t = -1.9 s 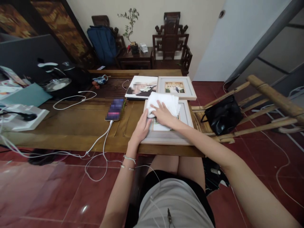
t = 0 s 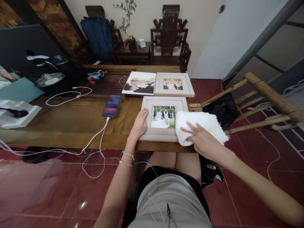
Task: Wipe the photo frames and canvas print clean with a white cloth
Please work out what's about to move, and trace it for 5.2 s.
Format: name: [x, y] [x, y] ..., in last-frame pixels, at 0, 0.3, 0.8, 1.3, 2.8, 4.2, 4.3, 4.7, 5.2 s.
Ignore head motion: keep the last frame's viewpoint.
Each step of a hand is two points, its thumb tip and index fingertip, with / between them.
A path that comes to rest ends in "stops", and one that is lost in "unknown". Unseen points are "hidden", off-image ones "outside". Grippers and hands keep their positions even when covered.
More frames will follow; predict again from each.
folded white cloth: [200, 129] [163, 127] [165, 95] [176, 98] [180, 135] [176, 99] [176, 98] [178, 132] [174, 98]
right hand: [197, 143]/[185, 143] [159, 139]/[152, 140] [162, 105]/[155, 105] [175, 105]/[168, 107] [181, 149]/[167, 147] [173, 112]/[164, 106] [174, 109]/[164, 104] [178, 147]/[162, 143] [172, 109]/[163, 105]

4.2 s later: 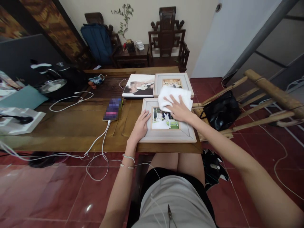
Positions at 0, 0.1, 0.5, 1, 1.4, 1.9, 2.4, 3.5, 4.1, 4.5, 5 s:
folded white cloth: [175, 99] [175, 99] [179, 133] [174, 99] [176, 123] [162, 114] [162, 123] [194, 128] [172, 91] [174, 100] [191, 136]
left hand: [146, 121]/[153, 114] [146, 121]/[153, 114] [146, 120]/[153, 114] [147, 121]/[152, 113] [147, 120]/[151, 112] [148, 117]/[147, 107] [141, 116]/[146, 107] [151, 121]/[151, 112] [149, 120]/[151, 112] [146, 122]/[152, 112] [146, 123]/[151, 112]
right hand: [173, 113]/[163, 107] [173, 109]/[164, 105] [179, 148]/[163, 144] [172, 110]/[163, 106] [176, 135]/[163, 133] [158, 126]/[151, 125] [156, 136]/[151, 136] [189, 143]/[181, 141] [172, 103]/[162, 101] [173, 107]/[167, 109] [193, 150]/[176, 146]

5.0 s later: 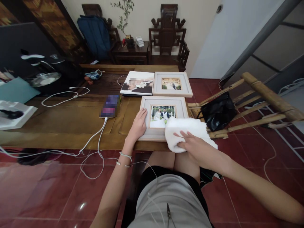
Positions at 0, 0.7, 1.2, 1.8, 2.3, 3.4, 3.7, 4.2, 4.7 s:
folded white cloth: [189, 135] [176, 116] [174, 110] [177, 131] [174, 98] [174, 98] [174, 117] [172, 111] [172, 120]
right hand: [190, 149]/[174, 145] [174, 129]/[165, 126] [177, 122]/[163, 118] [176, 146]/[162, 142] [169, 109]/[162, 104] [165, 106]/[161, 103] [166, 129]/[161, 127] [167, 123]/[159, 120] [169, 132]/[158, 130]

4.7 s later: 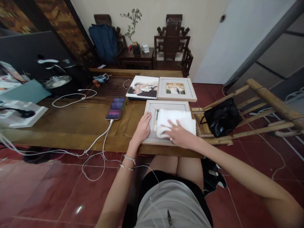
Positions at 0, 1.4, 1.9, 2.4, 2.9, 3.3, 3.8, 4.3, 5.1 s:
folded white cloth: [176, 124] [192, 127] [182, 104] [178, 133] [177, 105] [176, 140] [176, 102] [173, 138] [170, 128]
left hand: [148, 123]/[153, 115] [152, 121]/[154, 114] [152, 121]/[154, 115] [152, 121]/[154, 115] [152, 121]/[154, 115] [152, 121]/[154, 115] [152, 121]/[154, 115] [151, 120]/[154, 115] [150, 118]/[152, 112]
right hand: [172, 136]/[162, 134] [191, 139]/[181, 139] [179, 114]/[171, 112] [176, 147]/[164, 144] [171, 116]/[166, 113] [176, 154]/[163, 153] [169, 111]/[164, 109] [171, 151]/[159, 149] [166, 139]/[156, 138]

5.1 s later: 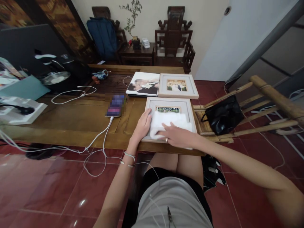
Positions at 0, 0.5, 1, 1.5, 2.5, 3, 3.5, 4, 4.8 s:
folded white cloth: [171, 126] [164, 106] [188, 99] [187, 130] [182, 131] [182, 106] [180, 127] [181, 114] [208, 89]
right hand: [166, 137]/[156, 136] [157, 117]/[152, 115] [181, 109]/[176, 107] [186, 142]/[175, 142] [178, 141]/[167, 137] [176, 116]/[169, 112] [178, 139]/[166, 135] [183, 125]/[167, 125] [206, 84]/[211, 90]

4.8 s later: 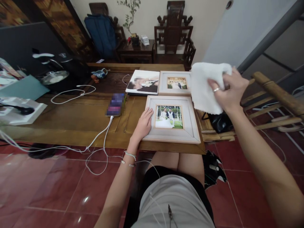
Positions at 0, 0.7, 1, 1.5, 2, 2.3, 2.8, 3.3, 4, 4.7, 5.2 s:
folded white cloth: [209, 87] [184, 117] [178, 125] [183, 104] [182, 118] [183, 96] [182, 136] [182, 96] [177, 115] [176, 135] [166, 104]
left hand: [151, 118]/[155, 111] [151, 118]/[156, 111] [151, 118]/[155, 111] [151, 118]/[155, 111] [151, 118]/[155, 112] [150, 118]/[155, 111] [151, 118]/[155, 111] [150, 118]/[155, 111] [150, 118]/[155, 111] [151, 116]/[155, 111] [151, 115]/[150, 105]
right hand: [208, 81]/[213, 87] [187, 128]/[170, 125] [193, 134]/[177, 121] [184, 116]/[170, 112] [187, 131]/[168, 122] [185, 108]/[171, 101] [188, 149]/[166, 145] [184, 107]/[169, 101] [179, 128]/[164, 125] [179, 146]/[159, 147] [156, 113]/[153, 114]

